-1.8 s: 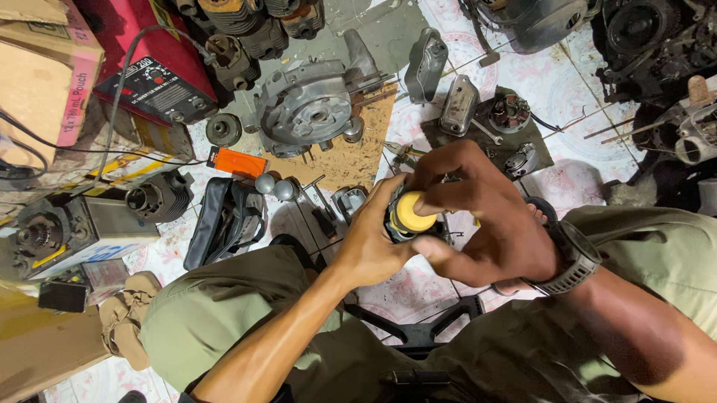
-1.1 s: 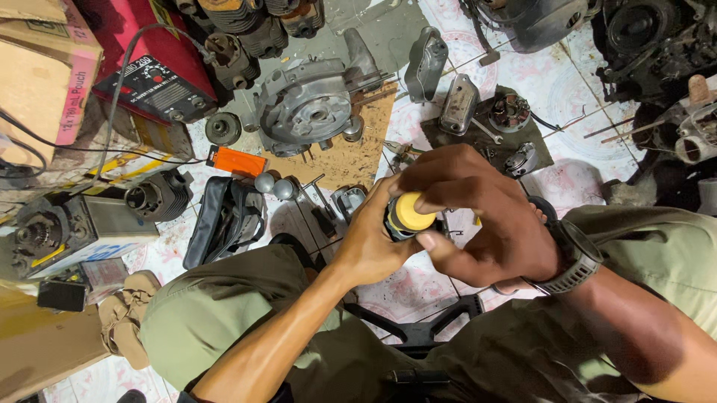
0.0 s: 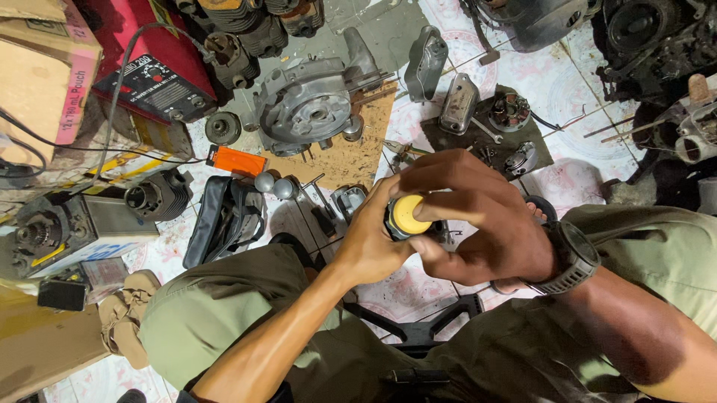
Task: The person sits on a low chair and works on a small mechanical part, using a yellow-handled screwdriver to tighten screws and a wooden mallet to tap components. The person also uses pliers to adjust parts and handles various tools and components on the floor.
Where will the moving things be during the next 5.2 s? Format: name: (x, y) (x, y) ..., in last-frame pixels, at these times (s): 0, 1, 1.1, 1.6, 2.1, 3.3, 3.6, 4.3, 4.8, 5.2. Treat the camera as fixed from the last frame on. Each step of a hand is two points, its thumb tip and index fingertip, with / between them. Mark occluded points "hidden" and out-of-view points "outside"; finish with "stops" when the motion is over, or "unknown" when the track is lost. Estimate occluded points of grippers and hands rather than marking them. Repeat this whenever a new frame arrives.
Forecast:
grey metal carburetor: (397, 218) (397, 217) (396, 214) (395, 199) (394, 204) (432, 171) (446, 144) (462, 135) (475, 128) (474, 126)
yellow-handled screwdriver: (411, 214) (416, 218) (415, 218) (425, 218) (425, 228) (559, 108) (545, 122) (470, 158) stops
left hand: (412, 236)/(407, 176) (410, 236)/(403, 172) (411, 234)/(402, 170) (408, 226)/(399, 166) (385, 234)/(400, 173) (435, 193)/(408, 138) (453, 165)/(421, 137) (465, 148)/(429, 160) (474, 142)/(441, 154) (462, 133)/(435, 151)
right hand: (415, 242)/(417, 212) (414, 240)/(397, 197) (416, 245)/(394, 196) (433, 240)/(411, 202) (425, 250)/(420, 222) (565, 127)/(567, 117) (555, 120)/(545, 120) (472, 159)/(474, 148) stops

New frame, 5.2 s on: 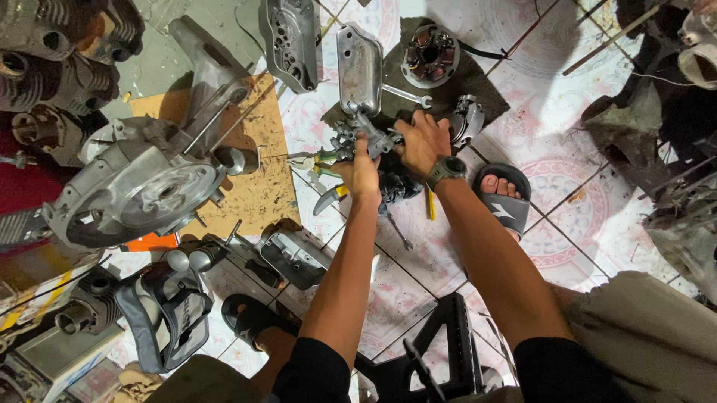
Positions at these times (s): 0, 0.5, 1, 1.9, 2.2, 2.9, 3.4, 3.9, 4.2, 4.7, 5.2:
grey metal carburetor: (362, 137) (364, 137) (358, 137) (365, 139) (368, 138) (377, 143) (380, 145) stops
yellow-handled screwdriver: (401, 140) (419, 122) (406, 141) (412, 131) (439, 89) (427, 121) (411, 148) (413, 161) stops
left hand: (362, 133)/(345, 157) (368, 137)/(351, 160) (361, 140)/(346, 160) (374, 142)/(345, 156) (388, 141)/(358, 155) (402, 144)/(364, 160) (385, 170)/(369, 173) (210, 254)/(281, 202) (248, 275)/(291, 237) (231, 299)/(291, 260) (233, 273)/(242, 268)
right hand: (397, 150)/(400, 131) (420, 118)/(426, 106) (388, 145)/(409, 143) (406, 136)/(412, 128) (424, 89)/(423, 90) (416, 136)/(420, 129) (408, 166)/(420, 149) (254, 322)/(228, 295) (280, 265)/(269, 237) (241, 343)/(230, 327) (229, 294)/(228, 275)

